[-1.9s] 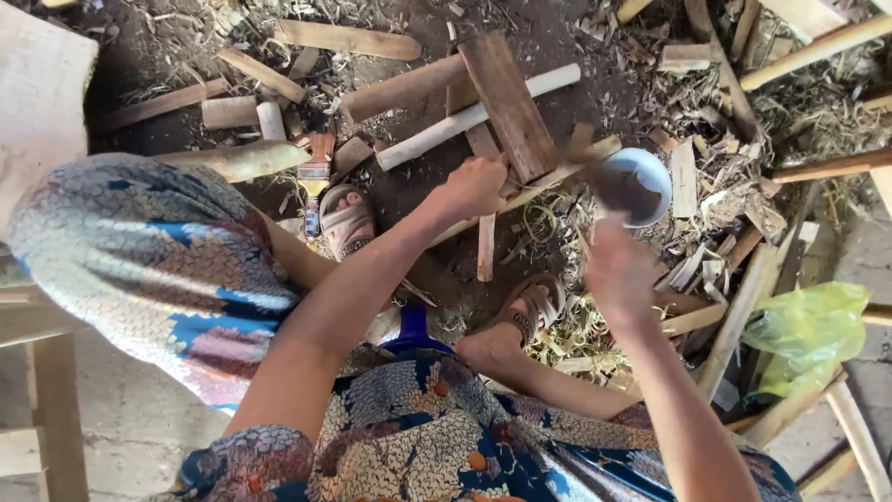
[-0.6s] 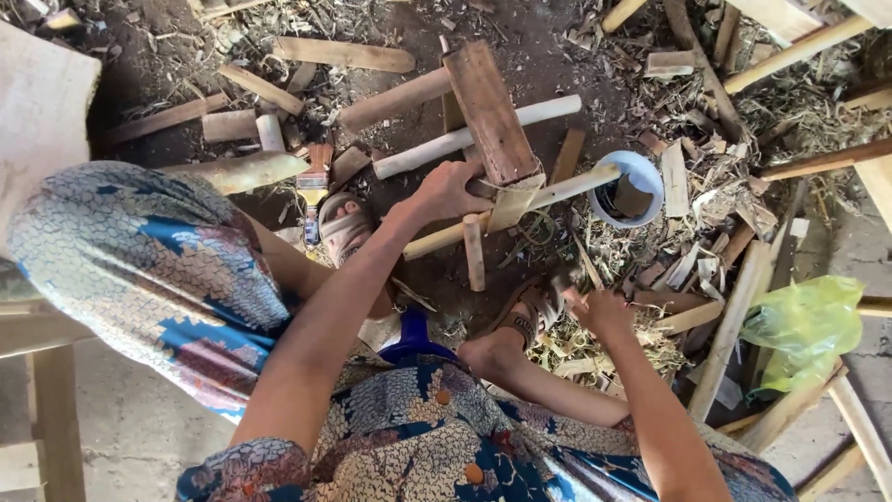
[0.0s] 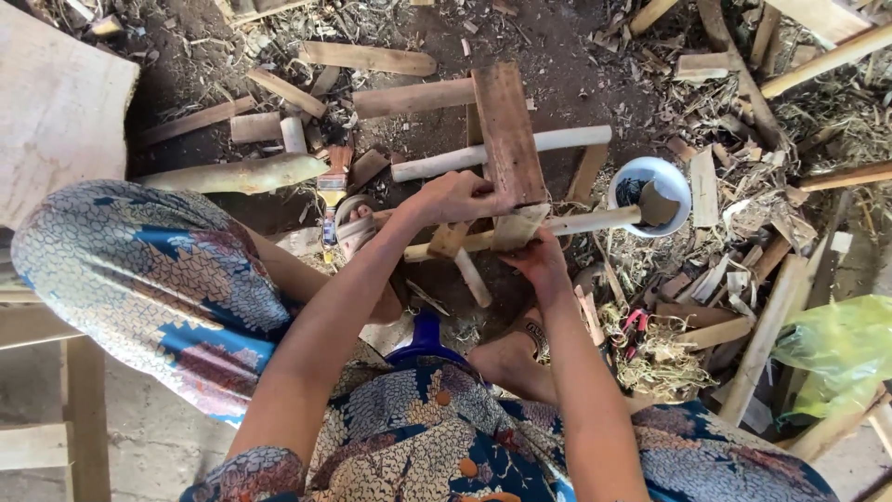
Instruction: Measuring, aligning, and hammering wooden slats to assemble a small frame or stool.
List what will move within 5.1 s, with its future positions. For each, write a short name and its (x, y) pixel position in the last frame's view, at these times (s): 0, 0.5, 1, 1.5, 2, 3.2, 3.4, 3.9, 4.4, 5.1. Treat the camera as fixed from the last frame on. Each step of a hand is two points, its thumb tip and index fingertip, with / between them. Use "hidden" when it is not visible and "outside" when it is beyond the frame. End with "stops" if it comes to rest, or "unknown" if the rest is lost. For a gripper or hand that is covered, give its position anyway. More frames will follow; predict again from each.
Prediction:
wooden chair frame: (502, 160) (535, 99) (515, 123) (513, 124) (506, 95) (504, 91) (501, 93) (511, 102) (515, 100) (518, 94)
thick brown wooden plank: (449, 237) (449, 237) (449, 237) (449, 237) (449, 237) (449, 237) (449, 237) (449, 237) (449, 222) (518, 200)
left hand: (506, 201)/(494, 198) (453, 188)/(465, 161) (432, 152)/(423, 141) (466, 173)/(427, 122) (475, 154)/(424, 110) (437, 159)/(450, 153) (433, 132)/(464, 154) (465, 162)/(499, 176) (450, 212)/(444, 193) (483, 210)/(458, 178)
right hand: (533, 224)/(521, 226) (599, 151)/(648, 144) (574, 174)/(618, 165) (556, 178)/(585, 165) (561, 126)/(594, 107) (574, 111)/(606, 130) (568, 133)/(547, 145) (541, 159)/(531, 158) (576, 170)/(548, 157) (530, 186)/(536, 189)

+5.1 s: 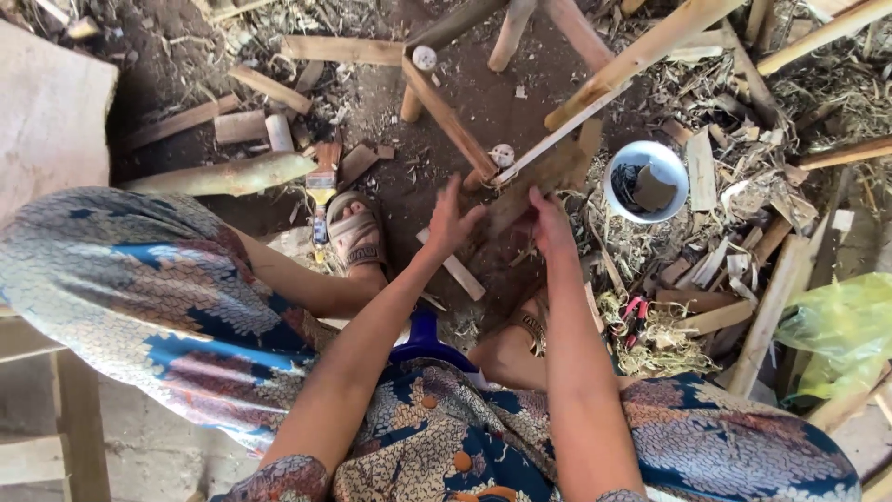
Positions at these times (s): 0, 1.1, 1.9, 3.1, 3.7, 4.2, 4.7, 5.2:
wooden chair frame: (519, 84) (519, 84) (519, 84) (542, 104) (519, 116) (533, 94) (526, 96) (539, 79)
thick brown wooden plank: (519, 195) (502, 199) (537, 224) stops
left hand: (483, 208)/(457, 176) (489, 225)/(475, 164) (401, 129)/(370, 117) (429, 110)/(423, 95) (498, 75)/(486, 62) (472, 49)/outside (462, 47)/(459, 24) (451, 196)/(446, 142)
right hand: (531, 180)/(537, 182) (533, 162)/(538, 163) (567, 161)/(591, 164) (600, 118)/(631, 94) (557, 91)/(586, 87) (558, 45)/(571, 36) (552, 64)/(564, 49) (535, 183)/(540, 147)

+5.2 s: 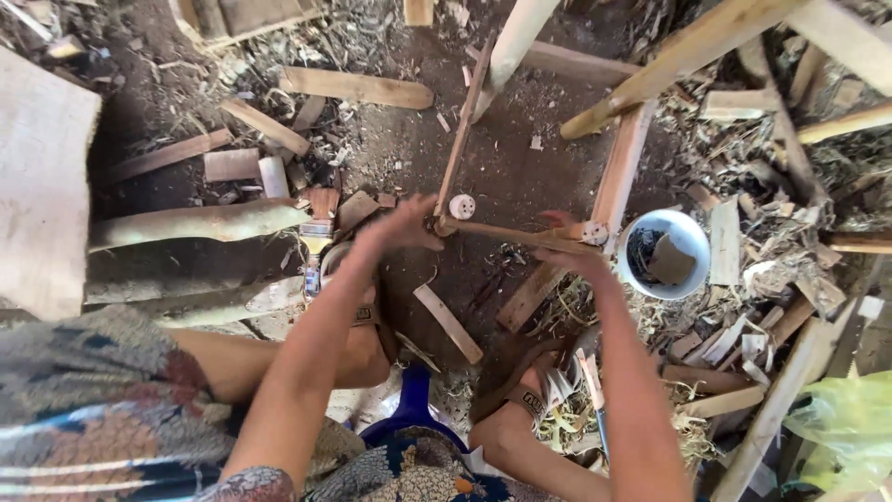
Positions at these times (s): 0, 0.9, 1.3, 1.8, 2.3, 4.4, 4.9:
wooden chair frame: (541, 146) (551, 134) (555, 138) (551, 152) (562, 141) stops
left hand: (441, 256)/(439, 196) (427, 180)/(426, 172) (582, 20)/outside (555, 30)/(547, 2) (492, 120)/(489, 82) unknown
right hand: (530, 258)/(538, 214) (526, 239)/(536, 227) (534, 239)/(542, 229) (535, 246)/(543, 237) (646, 282)/(649, 267) (583, 289)/(578, 291) (590, 301)/(587, 296)

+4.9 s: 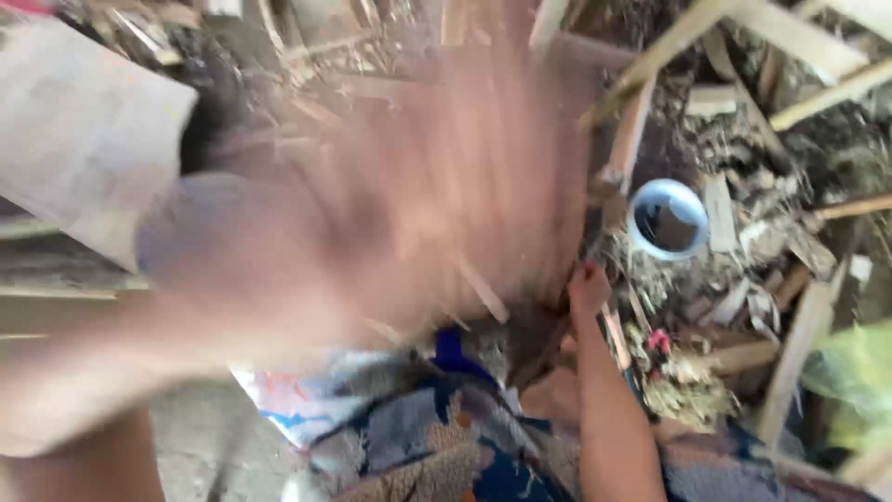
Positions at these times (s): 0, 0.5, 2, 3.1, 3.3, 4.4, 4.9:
short light wooden slat: hidden hidden hidden hidden hidden (699, 360) (723, 296)
right hand: (585, 267)/(582, 264) (560, 274)/(556, 270) (538, 271)/(548, 273) (570, 314)/(589, 303) (597, 310)/(605, 302) (690, 339)/(706, 335) (707, 300)/(725, 290)

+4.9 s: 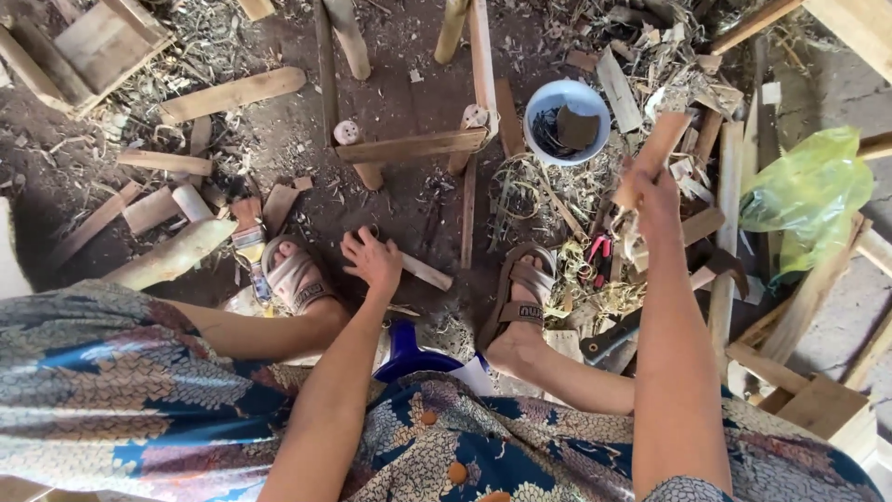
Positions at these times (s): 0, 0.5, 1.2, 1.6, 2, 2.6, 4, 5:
short light wooden slat: (651, 160) (637, 152) (527, 216) stops
short dark wooden slat: (690, 230) (690, 230) (678, 216) (647, 151) (506, 175) (414, 189) (525, 146) (389, 157)
left hand: (388, 242)/(369, 235) (389, 244)/(370, 234) (389, 245)/(370, 234) (386, 243)/(370, 235) (398, 197)/(389, 183) (367, 189)/(363, 186) (302, 151)/(304, 145) (310, 160)/(319, 154)
right hand: (633, 172)/(648, 154) (619, 160)/(630, 143) (653, 235)/(683, 234) (649, 178)/(655, 174) (515, 210)/(513, 194) (443, 206)/(454, 191) (557, 138)/(566, 138) (454, 175)/(444, 159)

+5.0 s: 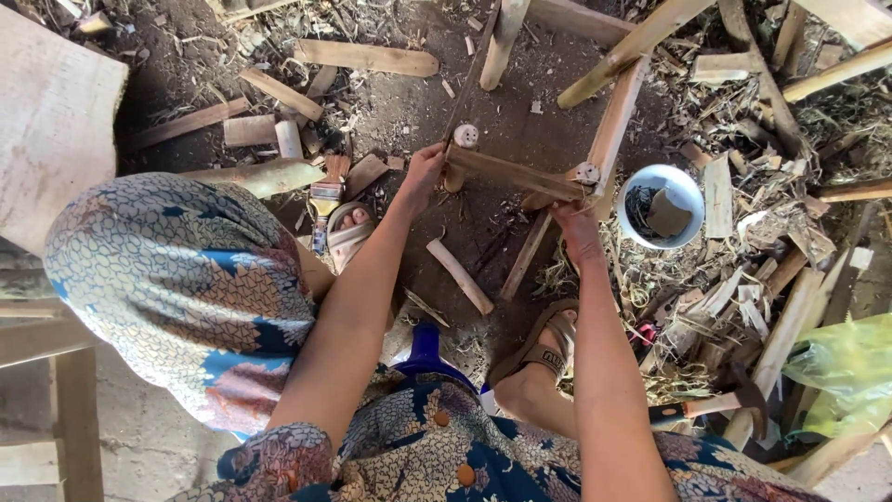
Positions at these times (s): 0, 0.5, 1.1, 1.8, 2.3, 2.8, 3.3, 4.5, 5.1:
short dark wooden slat: (513, 179) (517, 175) (518, 174) (529, 182) (528, 182) (525, 183) (529, 185) (530, 181) (535, 178)
left hand: (451, 151)/(461, 149) (471, 171)/(459, 144) (473, 175)/(459, 151) (480, 181)/(467, 158) (482, 179)/(467, 158) (481, 181)/(466, 160) (486, 187)/(470, 164) (484, 184)/(469, 159) (463, 136)/(470, 152)
right hand: (559, 221)/(555, 201) (540, 192)/(566, 183) (546, 187)/(566, 183) (550, 190)/(572, 185) (549, 187)/(573, 191) (549, 186)/(581, 189) (549, 192)/(570, 216) (545, 197)/(570, 189) (547, 189)/(558, 217)

